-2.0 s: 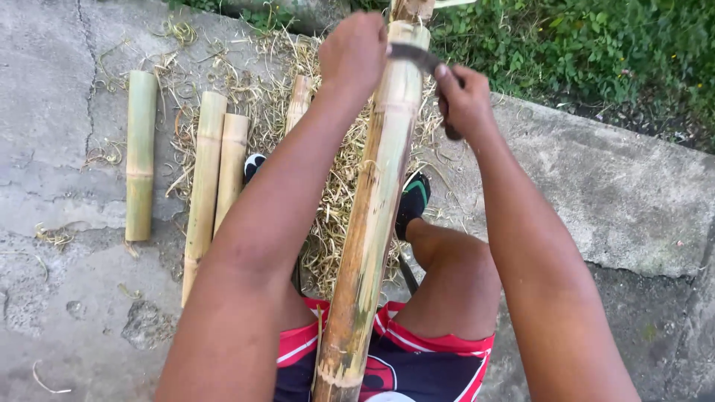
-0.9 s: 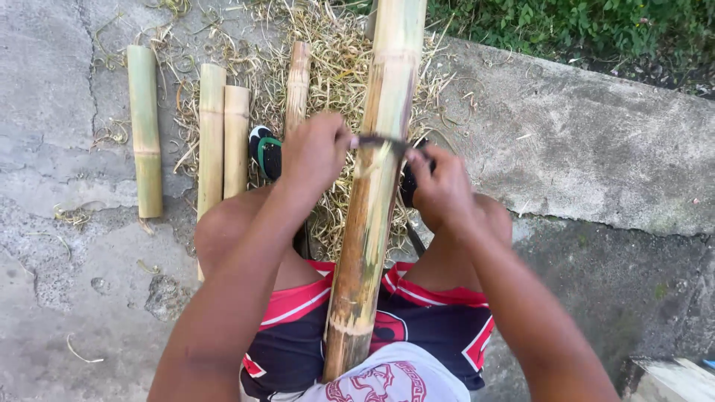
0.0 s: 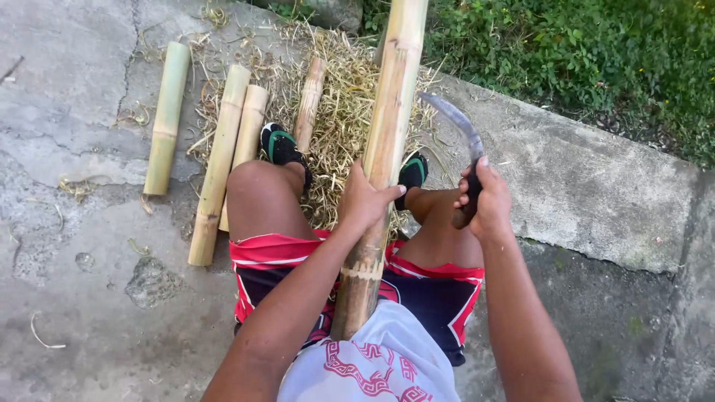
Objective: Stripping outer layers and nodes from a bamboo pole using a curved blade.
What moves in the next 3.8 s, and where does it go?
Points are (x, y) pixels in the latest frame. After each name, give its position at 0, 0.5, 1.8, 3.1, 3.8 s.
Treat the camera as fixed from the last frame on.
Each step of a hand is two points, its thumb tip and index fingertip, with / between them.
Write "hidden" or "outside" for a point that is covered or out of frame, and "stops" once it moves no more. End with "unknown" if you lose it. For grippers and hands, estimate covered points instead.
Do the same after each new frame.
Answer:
curved sickle with dark handle: (475, 148) (426, 113) (417, 108) (424, 110) (413, 98)
left hand: (403, 189)/(360, 159) (394, 90)/(384, 70) (385, 86)/(373, 98) (397, 83)/(382, 99) (381, 79)/(374, 88)
right hand: (486, 158)/(470, 174) (433, 122)/(429, 143) (422, 117)/(423, 138) (428, 119)/(425, 138) (421, 104)/(423, 124)

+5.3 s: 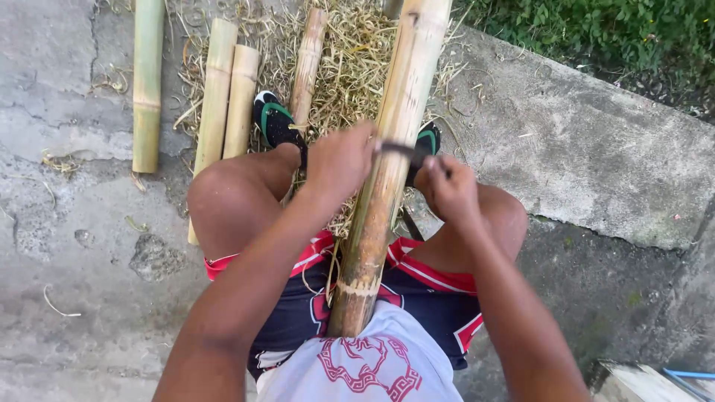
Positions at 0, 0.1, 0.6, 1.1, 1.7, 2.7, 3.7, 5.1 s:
curved sickle with dark handle: (416, 154) (431, 94) (437, 79) (421, 171) (456, 69) (393, 243) (433, 14) outside
left hand: (377, 139)/(371, 141) (388, 67)/(380, 85) (400, 51)/(385, 65) (379, 156)/(371, 165) (424, 30)/(414, 44) (357, 247)/(349, 251) outside outside
right hand: (427, 160)/(425, 175) (441, 102)/(440, 125) (446, 87)/(445, 109) (428, 176)/(432, 193) (458, 76)/(451, 98) (401, 244)/(401, 251) (468, 11)/(460, 8) outside

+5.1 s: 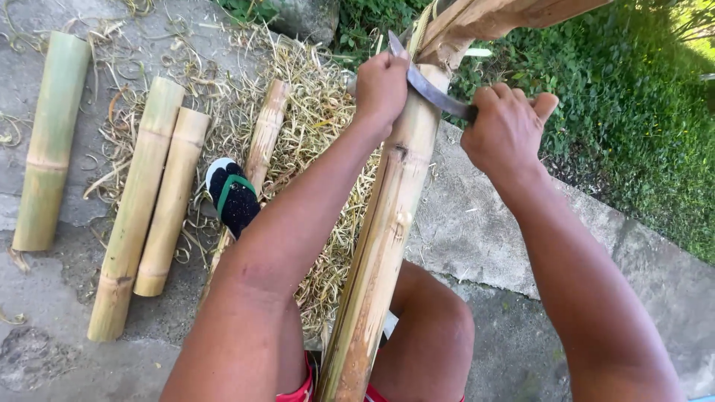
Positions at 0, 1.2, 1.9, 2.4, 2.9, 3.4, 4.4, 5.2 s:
curved sickle with dark handle: (446, 103) (457, 137) (454, 122) (462, 109) (462, 112) (459, 111) (447, 130) (442, 128)
left hand: (404, 53)/(412, 70) (435, 105)/(408, 120) (418, 77)/(424, 97) (440, 62)/(436, 86) (438, 56)/(434, 86) (419, 74)/(425, 99) (405, 90)/(416, 104) (397, 89)/(409, 102)
right hand: (482, 115)/(481, 111) (476, 149)/(473, 147) (479, 130)/(476, 127) (478, 108)/(477, 111) (475, 115)/(477, 114) (481, 114)/(479, 119) (483, 139)/(480, 142) (491, 143)/(486, 145)

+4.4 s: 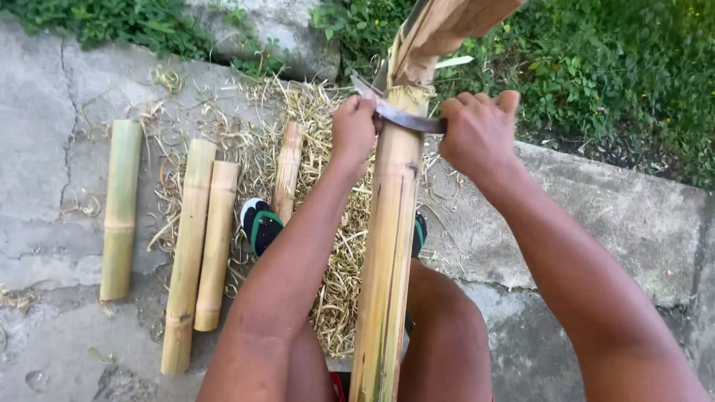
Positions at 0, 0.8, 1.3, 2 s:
left hand: (370, 93)/(384, 104) (362, 94)/(377, 103) (363, 73)/(374, 86) (386, 88)/(391, 108)
right hand: (455, 124)/(454, 129) (462, 127)/(457, 130) (444, 124)/(442, 122) (440, 122)/(440, 121)

